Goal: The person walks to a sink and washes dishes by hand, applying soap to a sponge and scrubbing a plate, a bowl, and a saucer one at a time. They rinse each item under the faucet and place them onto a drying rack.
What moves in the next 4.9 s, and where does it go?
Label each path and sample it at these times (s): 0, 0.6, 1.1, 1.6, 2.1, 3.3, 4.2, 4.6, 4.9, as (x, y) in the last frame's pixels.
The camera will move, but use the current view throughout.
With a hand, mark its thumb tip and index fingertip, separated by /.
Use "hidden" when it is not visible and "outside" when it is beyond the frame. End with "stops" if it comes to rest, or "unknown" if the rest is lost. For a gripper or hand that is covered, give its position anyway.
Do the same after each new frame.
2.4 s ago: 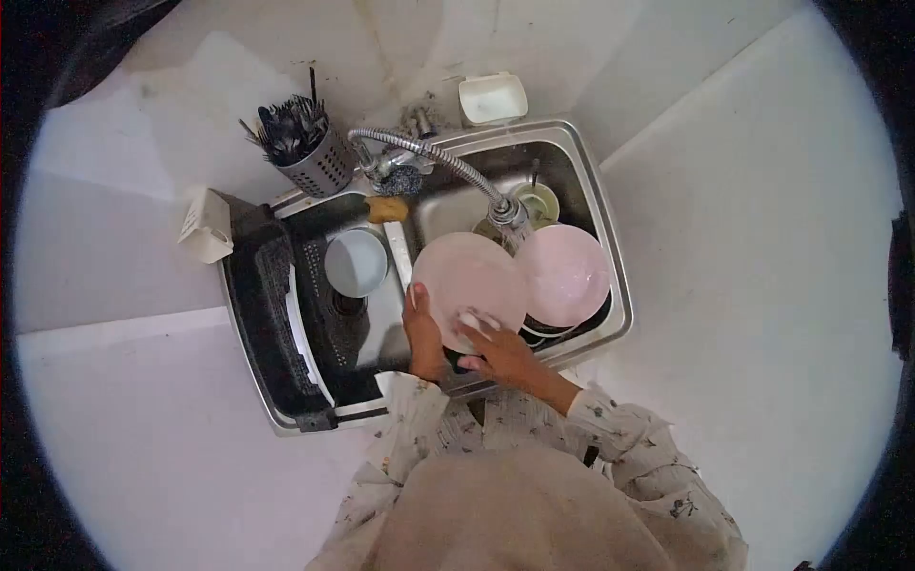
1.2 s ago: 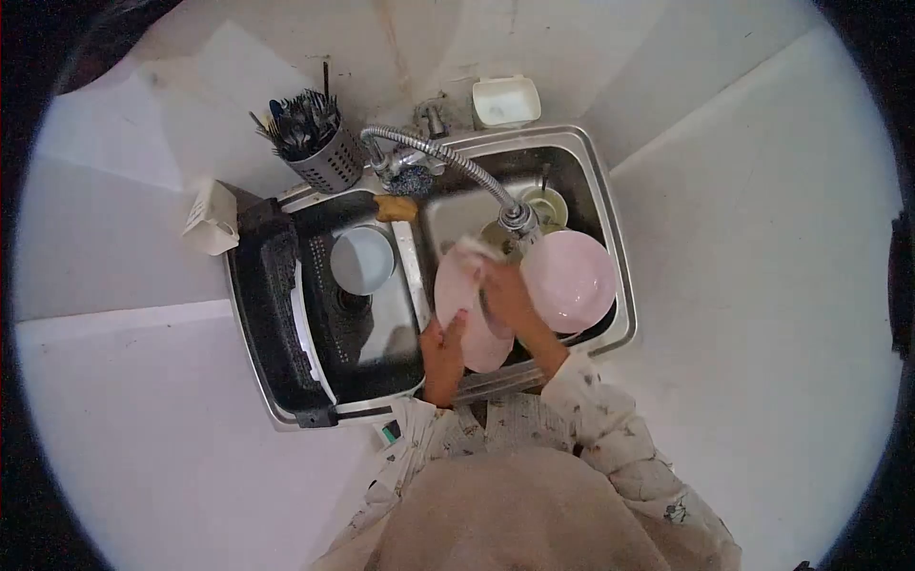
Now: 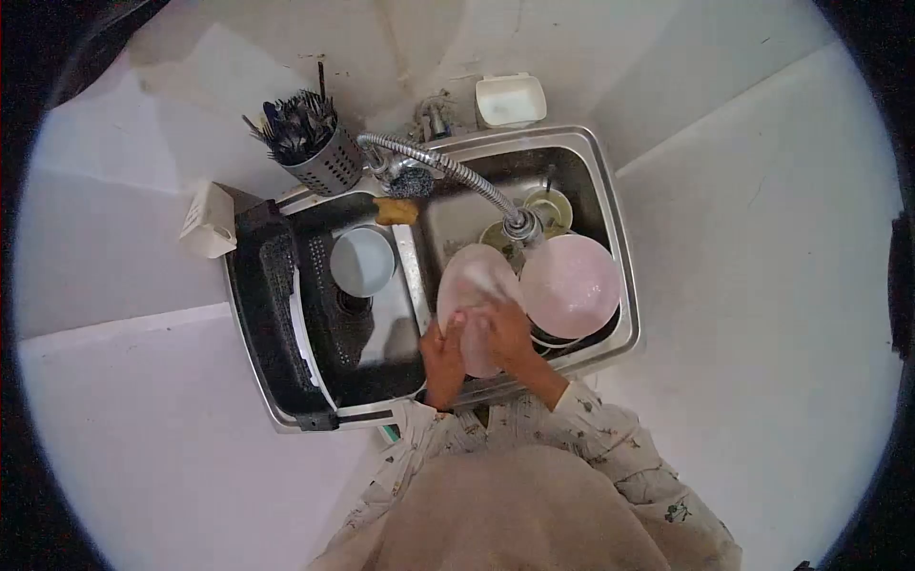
pink plate: (479, 308) (462, 310) (469, 300) (480, 291) (514, 262) (569, 255) (530, 271) (529, 267) (521, 260)
green and yellow sponge: (486, 291) (507, 269) (509, 316) (500, 102) stops
left hand: (457, 316)/(453, 306) (426, 311)/(434, 302) (438, 304)/(425, 300) (436, 292)/(443, 285) (472, 261)/(485, 247) (549, 249)/(541, 230) (494, 274)/(506, 263) (476, 270)/(496, 254) (470, 263)/(491, 248)
right hand: (475, 313)/(470, 291) (501, 276)/(497, 257) (513, 325)/(511, 308) (501, 95)/(507, 83) (520, 231)/(519, 212) (580, 229)/(586, 223) (532, 253)/(538, 211) (505, 266)/(497, 229) (506, 292)/(496, 258)

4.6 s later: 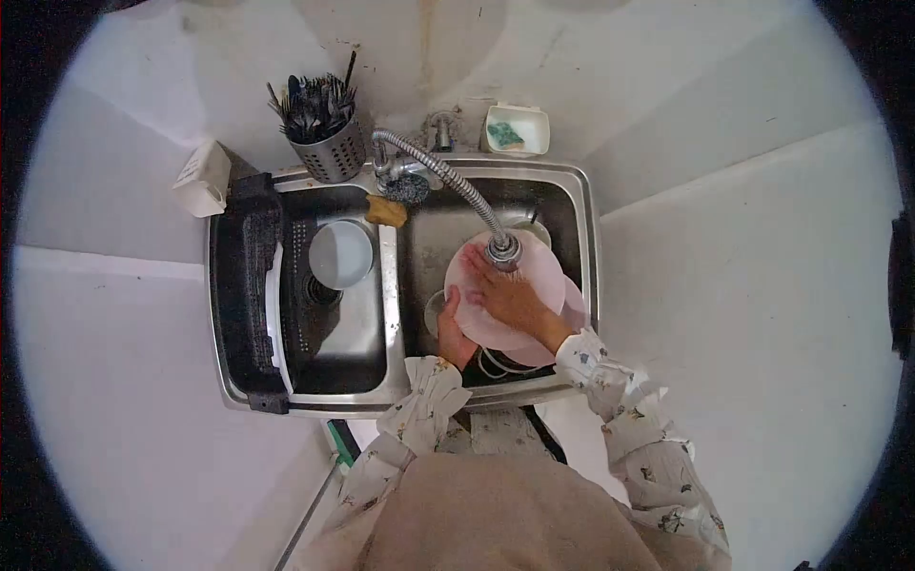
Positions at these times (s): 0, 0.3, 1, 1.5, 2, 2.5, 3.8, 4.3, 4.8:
pink plate: (503, 290) (496, 284) (481, 287) (516, 252) (514, 266) (466, 270) (308, 315) (302, 318) (292, 317)
large white plate: (276, 317) (276, 317) (276, 317) (276, 317) (276, 317) hidden (251, 314) (260, 312) (257, 307)
left hand: (453, 282)/(474, 272) (448, 275)/(470, 266) (439, 277)/(459, 267) (478, 225)/(493, 224) (483, 274)/(480, 259) (445, 277)/(438, 267) (240, 370)/(217, 333) (246, 363)/(225, 333) (242, 354)/(219, 324)
right hand: (480, 284)/(480, 248) (476, 309)/(473, 275) (514, 270)/(527, 240) (558, 254)/(554, 243) (549, 258)/(558, 240) (504, 259)/(501, 237) (287, 348)/(258, 353) (275, 349)/(272, 348) (261, 336)/(251, 329)

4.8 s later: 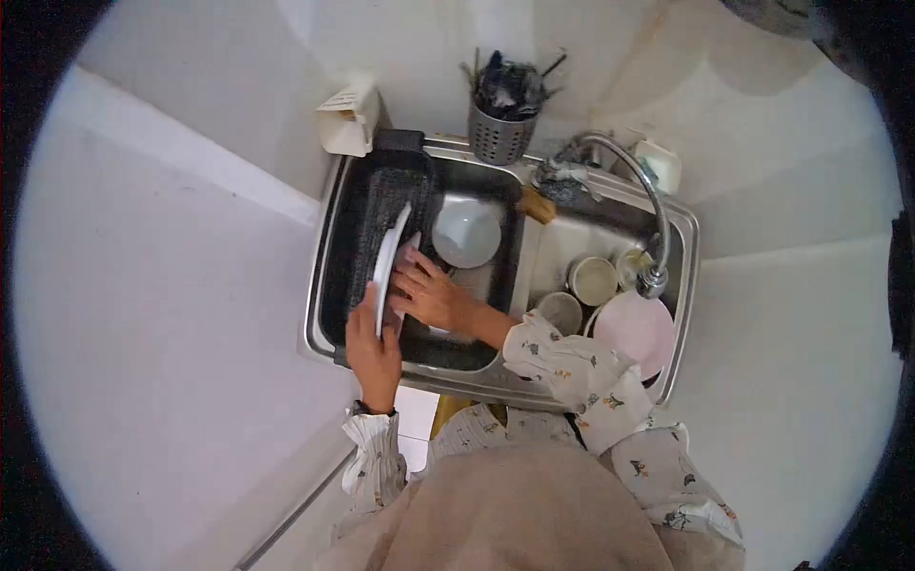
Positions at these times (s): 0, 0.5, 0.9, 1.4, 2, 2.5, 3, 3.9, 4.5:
pink plate: (405, 281) (374, 262) stops
pink plate: (633, 335) (633, 335) (621, 330) (627, 314) (587, 309) (551, 298) (554, 303) (555, 301) (557, 312)
green and yellow sponge: (633, 154) (633, 154) (633, 154) (633, 154) (633, 154) (629, 140) (633, 142) (565, 284) (540, 277)
large white plate: (389, 267) (358, 256) stops
left hand: (387, 317)/(373, 282) (352, 253)/(327, 233) (415, 304)/(390, 276) (533, 328)/(536, 314) (567, 316)/(571, 310) (542, 313)/(522, 282) (547, 315)/(527, 285) (542, 289)/(531, 278) (536, 290)/(532, 281)
right hand: (405, 301)/(395, 291) (550, 303)/(547, 286) (657, 306)/(670, 290) (660, 299)/(670, 292) (632, 323)/(634, 317) (637, 139)/(646, 134) (641, 139)/(640, 130) (582, 287)/(586, 278) (562, 287)/(567, 276)

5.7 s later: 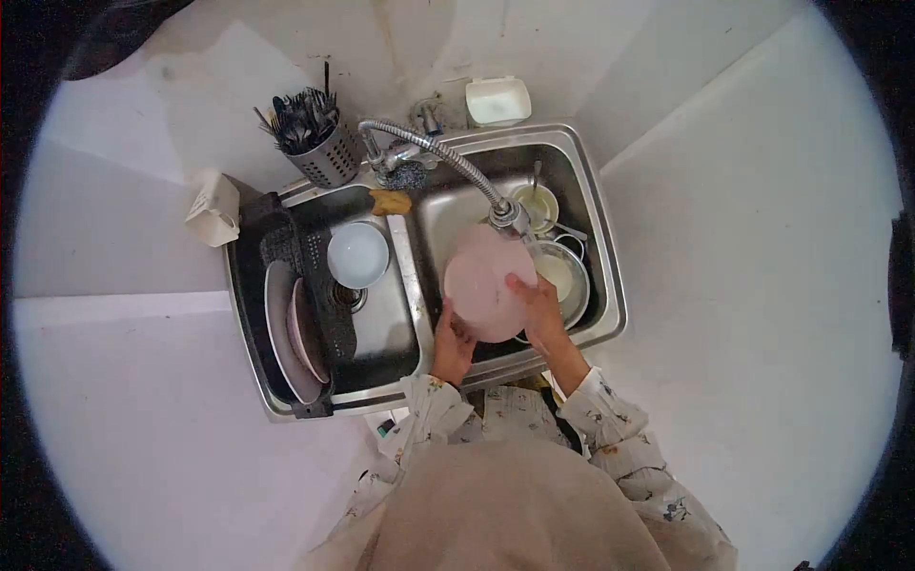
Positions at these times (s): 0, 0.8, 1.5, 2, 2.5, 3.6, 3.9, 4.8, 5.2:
pink plate: (490, 284) (462, 290) (465, 306) (442, 294) (448, 290) (489, 252) (509, 255) (540, 244) (502, 243)
green and yellow sponge: hidden (515, 277) (463, 249) (501, 305) (474, 307) (482, 108) stops
left hand: (446, 298)/(462, 294) (438, 290)/(428, 279) (454, 310)/(458, 305) (390, 290)/(404, 283) (408, 282)/(421, 277) (453, 261)/(463, 250) (484, 265)/(484, 253) (520, 231)/(508, 214) (509, 244)/(481, 244)
right hand: (509, 273)/(502, 264) (517, 281)/(514, 269) (465, 261)/(454, 244) (499, 316)/(499, 304) (482, 311)/(472, 299) (522, 223)/(522, 214) (503, 232)/(508, 206) (559, 231)/(564, 225) (514, 260)/(519, 239)

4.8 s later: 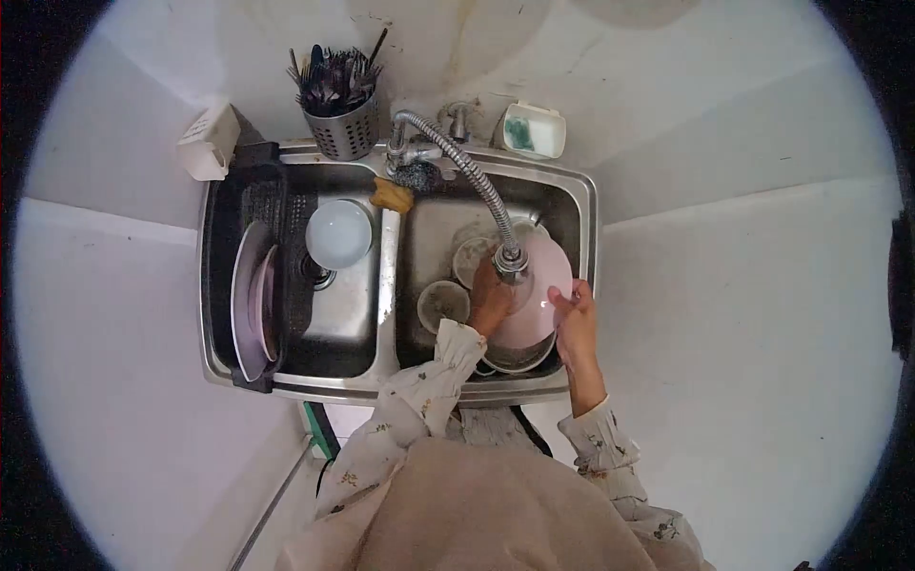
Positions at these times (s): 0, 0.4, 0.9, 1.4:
pink plate: (529, 291) (494, 283) (479, 291) (484, 296)
left hand: (513, 271)/(506, 249) (502, 288)/(471, 273) (438, 290)/(451, 280) (440, 290)/(460, 281)
right hand: (553, 287)/(559, 281) (502, 305)/(514, 287) (481, 326)/(482, 298) (495, 301)/(504, 271)

